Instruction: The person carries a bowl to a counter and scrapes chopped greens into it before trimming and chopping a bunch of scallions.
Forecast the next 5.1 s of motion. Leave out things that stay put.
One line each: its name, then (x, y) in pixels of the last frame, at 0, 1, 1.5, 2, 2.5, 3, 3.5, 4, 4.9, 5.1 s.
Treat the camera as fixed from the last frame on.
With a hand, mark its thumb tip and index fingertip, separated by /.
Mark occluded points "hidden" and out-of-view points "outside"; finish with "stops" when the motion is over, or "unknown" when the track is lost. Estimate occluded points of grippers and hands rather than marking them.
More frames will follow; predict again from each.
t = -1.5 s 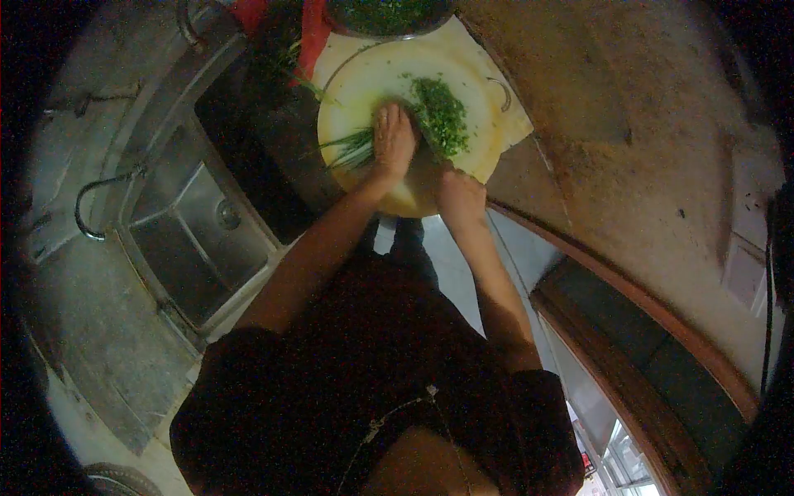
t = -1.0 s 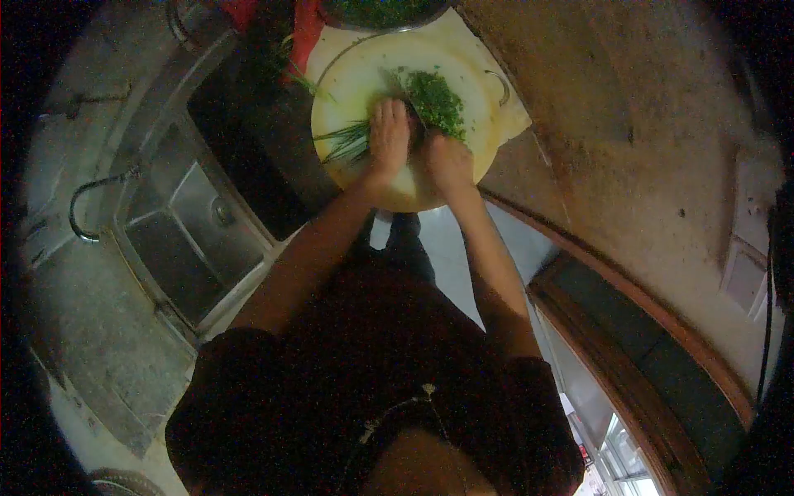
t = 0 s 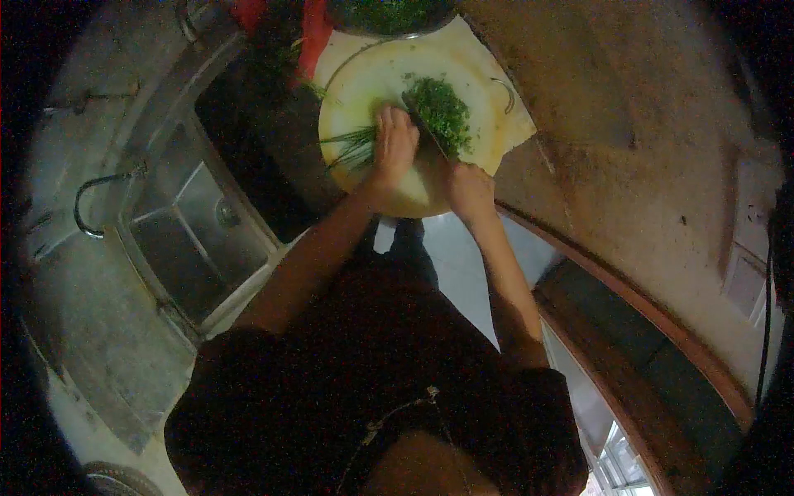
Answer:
steel cleaver: (432, 134) (416, 115) (425, 143) (411, 123) (424, 147) (411, 137) (398, 118) (417, 141) (387, 110) (419, 113)
left hand: (411, 126)/(406, 115) (408, 132)/(400, 117) (405, 132)/(399, 121) (400, 127)/(396, 119) (397, 132)/(394, 124) (394, 132)/(390, 123) (395, 133)/(389, 124) (387, 137)/(386, 129) (382, 145)/(388, 130) (367, 146)/(375, 130)
right hand: (444, 164)/(449, 168) (436, 157)/(436, 153) (437, 172)/(443, 176) (427, 166)/(433, 165) (439, 188)/(444, 189) (428, 174)/(432, 174) (413, 156)/(424, 157) (434, 185)/(442, 183) (408, 140)/(417, 145) (427, 141)/(431, 152)

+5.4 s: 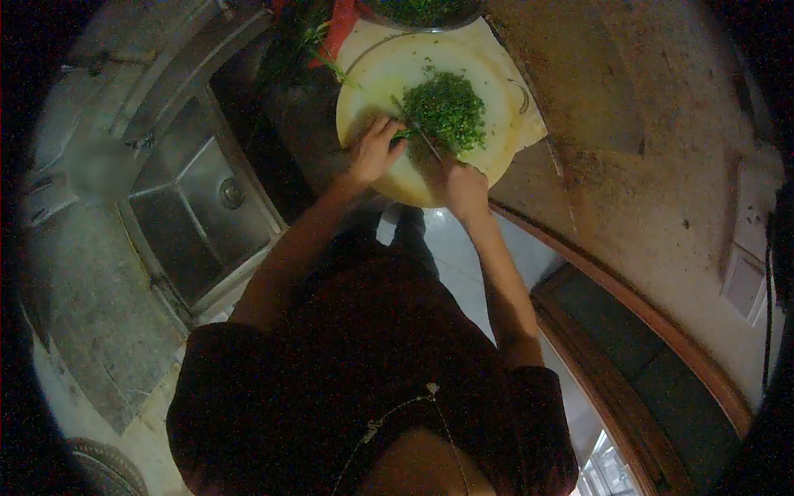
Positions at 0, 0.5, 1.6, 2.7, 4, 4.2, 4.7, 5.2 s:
steel cleaver: (423, 135) (417, 139) (408, 126) (393, 130) (430, 118) (452, 113) (449, 121) (448, 127)
short bunch of scallion leaves: (392, 138) (391, 140) (395, 141) (385, 146) (372, 148) (353, 157) (350, 158) hidden
left hand: (405, 142)/(401, 124) (397, 142)/(398, 132) (393, 152)/(398, 141) (385, 152)/(388, 144) (375, 149)/(374, 141) (356, 149)/(352, 136) (361, 162)/(356, 152) (352, 175)/(339, 168)
right hand: (439, 173)/(445, 173) (431, 175)/(436, 173) (431, 168)/(436, 169) (422, 175)/(425, 175) (443, 147)/(454, 143) (461, 138)/(467, 144) (468, 145)/(472, 149) (460, 144)/(467, 152)

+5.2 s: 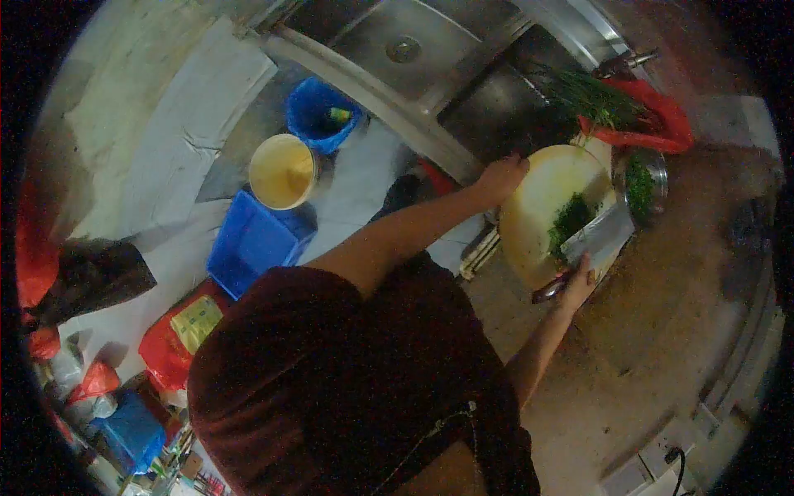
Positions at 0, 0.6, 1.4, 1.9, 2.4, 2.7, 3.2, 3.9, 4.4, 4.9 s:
steel cleaver: (595, 241) (596, 232) (591, 246) (589, 296) (577, 256) (621, 254) (618, 260) (601, 225) (646, 233) (598, 259)
pile of chopped scallions: (569, 223) (569, 223) (569, 223) (573, 236) (579, 229) (615, 239) (660, 196) (676, 213) (676, 213) (649, 205)
left hand: (519, 177)/(520, 164) (287, 76)/(287, 79) (593, 207)/(596, 231) (568, 252)/(595, 214) (580, 263)/(595, 227) (618, 261)/(636, 229) (668, 207)/(669, 197) (606, 233)/(616, 205) (678, 199)/(680, 198) (644, 201)/(647, 203)
right hand: (590, 253)/(580, 259) (589, 248)/(581, 252) (582, 260)/(569, 263) (571, 304)/(561, 305) (562, 269)/(545, 257) (602, 268)/(582, 257) (609, 277)/(592, 274) (588, 241)/(576, 237) (630, 249)/(616, 253) (573, 279)/(577, 283)

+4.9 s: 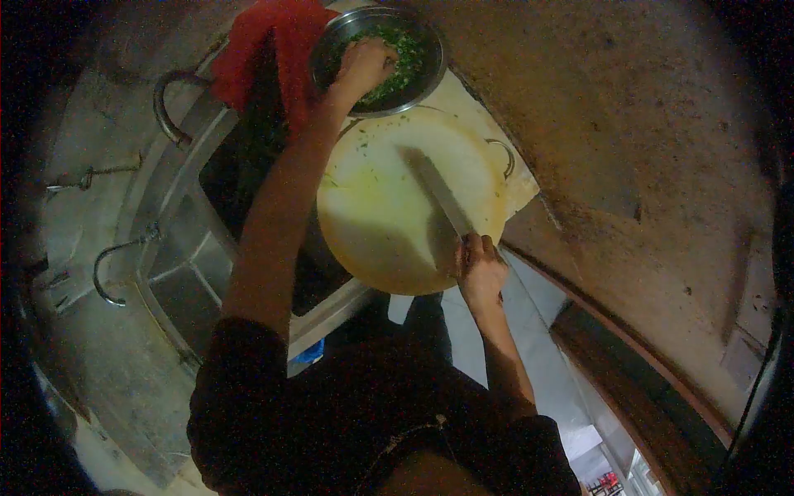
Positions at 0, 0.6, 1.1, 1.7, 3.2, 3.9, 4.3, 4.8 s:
steel cleaver: (447, 205) (437, 210) (432, 209) (430, 206) (428, 215) stops
red plastic bag of scallions: (272, 58) (272, 58) (272, 58) (272, 58) (282, 47) (289, 49) (280, 52) (275, 50)
left hand: (389, 67)/(394, 58) (394, 70)/(397, 59) (394, 63)/(394, 59) (364, 117)/(362, 111) (284, 62)/(271, 56) (295, 58)/(285, 42) (286, 69)/(279, 54) (277, 85)/(273, 71)
right hand: (462, 249)/(472, 240) (449, 248)/(461, 245) (446, 249)/(459, 244) (441, 249)/(448, 232) (285, 90)/(274, 87) (304, 88)/(293, 87) (300, 98)/(290, 100) (298, 98)/(284, 102)

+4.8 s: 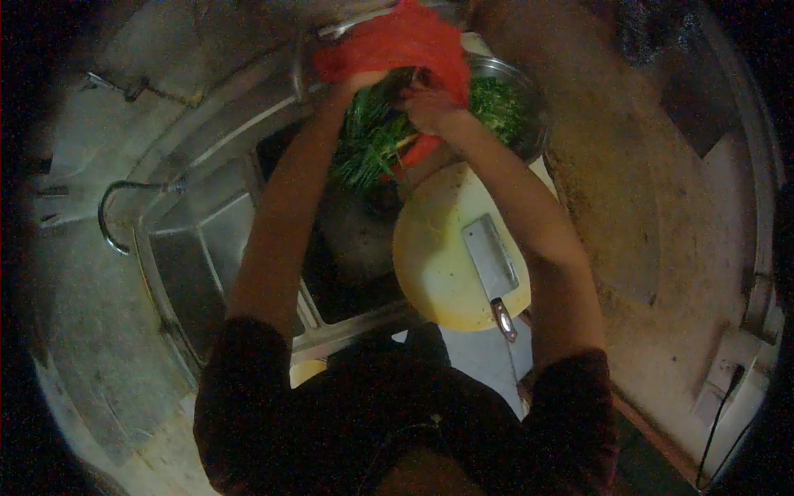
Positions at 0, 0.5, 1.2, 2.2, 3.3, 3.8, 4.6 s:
long bunch of whole scallions: (370, 124) (365, 122) (224, 336) (377, 283) (350, 279) (355, 273) (280, 275)
red plastic bag of scallions: (399, 53) (400, 57) (397, 118) stops
left hand: (384, 88)/(380, 71) (365, 137)/(348, 113) (206, 359)/(269, 268) (409, 269)/(438, 245) (343, 241)/(380, 234) (368, 250)/(383, 219) (282, 253)/(289, 241)
right hand: (416, 114)/(395, 110) (417, 113)/(392, 104) (460, 212)/(429, 156) (473, 256)/(462, 245) (361, 275)/(387, 235) (395, 243)/(391, 230) (621, 195)/(591, 172)

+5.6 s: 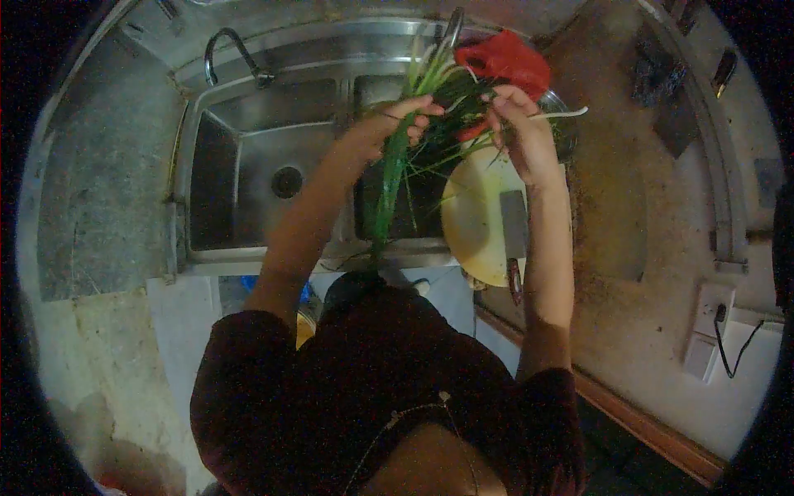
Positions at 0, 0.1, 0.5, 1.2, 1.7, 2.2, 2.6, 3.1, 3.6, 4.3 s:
long bunch of whole scallions: (401, 139) (414, 138) (408, 118) (422, 105) (415, 105) (429, 99) (444, 113) (482, 212) (496, 204) (496, 204)
left hand: (427, 100)/(437, 111) (440, 104)/(449, 116) (440, 84)/(440, 92) (459, 88)/(460, 88) (446, 67)/(449, 72) (459, 100)/(458, 106) (464, 121)/(468, 113) (482, 227)/(483, 209) (499, 170)/(496, 153) (460, 106)/(454, 99)
right hand: (498, 102)/(490, 98) (486, 109)/(478, 106) (454, 149)/(447, 158) (486, 73)/(479, 69) (530, 69)/(520, 70) (464, 95)/(476, 68) (438, 129)/(474, 80) (519, 190)/(507, 185) (558, 243)/(562, 240) (474, 105)/(473, 105)

